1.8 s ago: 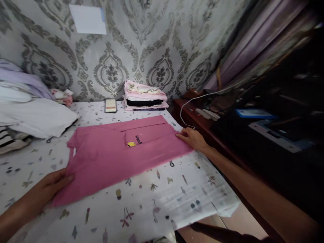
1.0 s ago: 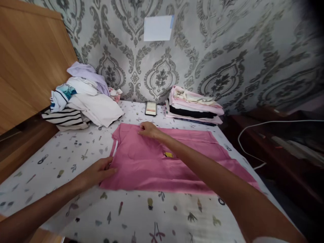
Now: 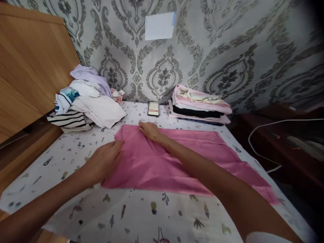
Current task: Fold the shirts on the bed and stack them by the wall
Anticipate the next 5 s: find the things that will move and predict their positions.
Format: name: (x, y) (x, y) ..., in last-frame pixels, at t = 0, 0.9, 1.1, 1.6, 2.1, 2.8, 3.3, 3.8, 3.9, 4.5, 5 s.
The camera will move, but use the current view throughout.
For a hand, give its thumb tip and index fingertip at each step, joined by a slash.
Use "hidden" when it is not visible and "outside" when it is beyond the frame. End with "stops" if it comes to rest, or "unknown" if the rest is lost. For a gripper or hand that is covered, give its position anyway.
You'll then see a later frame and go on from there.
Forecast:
left hand: (124, 150)/(126, 148) (143, 141)/(139, 130) (133, 145)/(134, 137) (114, 176)/(103, 183) (115, 173)/(122, 159) (193, 185)/(192, 173) (250, 168)/(249, 169) (249, 157)/(250, 160) (245, 158)/(250, 160) outside/(260, 225) (127, 157)/(126, 154)
right hand: (140, 129)/(140, 130) (163, 133)/(162, 128) (176, 145)/(174, 145) (144, 194)/(136, 191) (140, 200)/(146, 205) (272, 187)/(261, 180) (282, 170)/(265, 162) (267, 181)/(261, 171) (267, 184)/(263, 172) (266, 184)/(259, 173) (265, 184)/(260, 174)

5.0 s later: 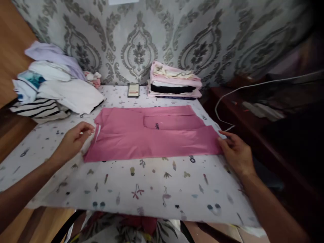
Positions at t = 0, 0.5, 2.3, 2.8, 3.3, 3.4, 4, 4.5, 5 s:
pink T-shirt with yellow smiley print: (152, 134) (146, 134) (142, 139) (143, 140) (145, 139) (146, 138) (144, 137) (148, 138) (147, 137)
left hand: (98, 134)/(100, 132) (90, 142)/(83, 149) unknown
right hand: (211, 136)/(212, 131) (207, 134)/(209, 131) (213, 145)/(213, 135) (219, 142)/(215, 135) (211, 141)/(213, 133) (204, 137)/(205, 128) (170, 134)/(168, 126) (126, 121)/(130, 121) (134, 116)/(134, 116)

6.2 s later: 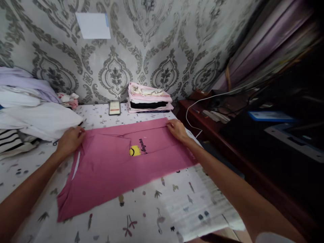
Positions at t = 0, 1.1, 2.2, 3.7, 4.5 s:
left hand: (85, 132)/(84, 132) (104, 190)/(106, 194) (102, 136)/(104, 138) (97, 155)/(97, 147) (98, 156)/(90, 154)
right hand: (168, 125)/(164, 125) (113, 159)/(112, 158) (111, 108)/(107, 110) (138, 136)/(136, 136) (164, 123)/(166, 122)

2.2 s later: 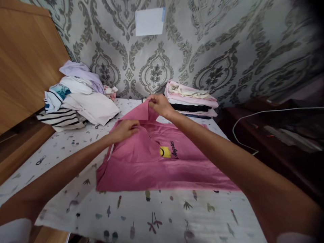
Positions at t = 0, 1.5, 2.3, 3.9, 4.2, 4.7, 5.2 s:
pink T-shirt with yellow smiley print: (163, 157) (162, 160) (163, 158) (163, 159) (166, 160) (169, 162) (167, 158)
left hand: (138, 130)/(138, 131) (134, 146)/(132, 139) (135, 148)/(128, 144) (124, 160)/(123, 141) (135, 163)/(142, 158) (142, 146)/(136, 149) (125, 169)/(127, 173)
right hand: (150, 104)/(146, 105) (173, 138)/(169, 137) (204, 130)/(206, 130) (200, 135)/(196, 131) (168, 150)/(166, 153) (155, 142)/(145, 137) (162, 161)/(156, 165)

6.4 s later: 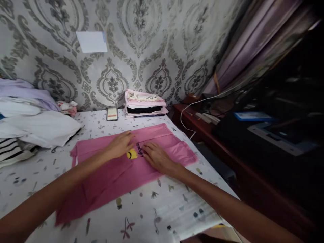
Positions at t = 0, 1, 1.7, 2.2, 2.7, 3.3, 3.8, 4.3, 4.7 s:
pink T-shirt with yellow smiley print: (129, 163) (137, 155) (135, 160) (133, 158) (133, 159) (132, 159) (132, 159) (126, 160) (125, 159)
left hand: (133, 142)/(134, 137) (160, 127)/(161, 130) (163, 134)/(164, 136) (155, 151)/(157, 141) (131, 143)/(129, 134) (127, 151)/(126, 138) (96, 159)/(95, 144) (83, 145)/(84, 140) (82, 143)/(76, 141)
right hand: (143, 153)/(141, 151) (147, 137)/(146, 135) (174, 125)/(168, 125) (168, 125)/(167, 127) (145, 132)/(142, 126) (144, 134)/(145, 127) (107, 163)/(107, 149) (62, 218)/(59, 196) (78, 199)/(72, 199)

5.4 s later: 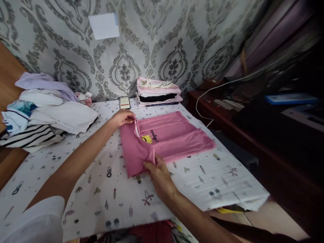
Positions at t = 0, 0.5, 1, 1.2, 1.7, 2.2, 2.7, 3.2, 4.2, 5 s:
pink T-shirt with yellow smiley print: (159, 140) (163, 140) (165, 141) (166, 141) (167, 141) (166, 140) (168, 139) (166, 139) (164, 144) (166, 139)
left hand: (135, 115)/(135, 114) (142, 115)/(141, 115) (150, 112)/(149, 112) (152, 115)/(151, 115) (156, 113)/(155, 114) (162, 131)/(163, 123) (146, 121)/(147, 115) (133, 121)/(131, 121) (141, 100)/(140, 98) (170, 130)/(171, 122)
right hand: (144, 162)/(143, 154) (154, 161)/(153, 152) (165, 158)/(164, 150) (168, 157)/(167, 150) (174, 155)/(174, 151) (153, 153)/(156, 139) (138, 171)/(137, 152) (141, 170)/(142, 167) (193, 154)/(189, 157) (157, 157)/(166, 138)

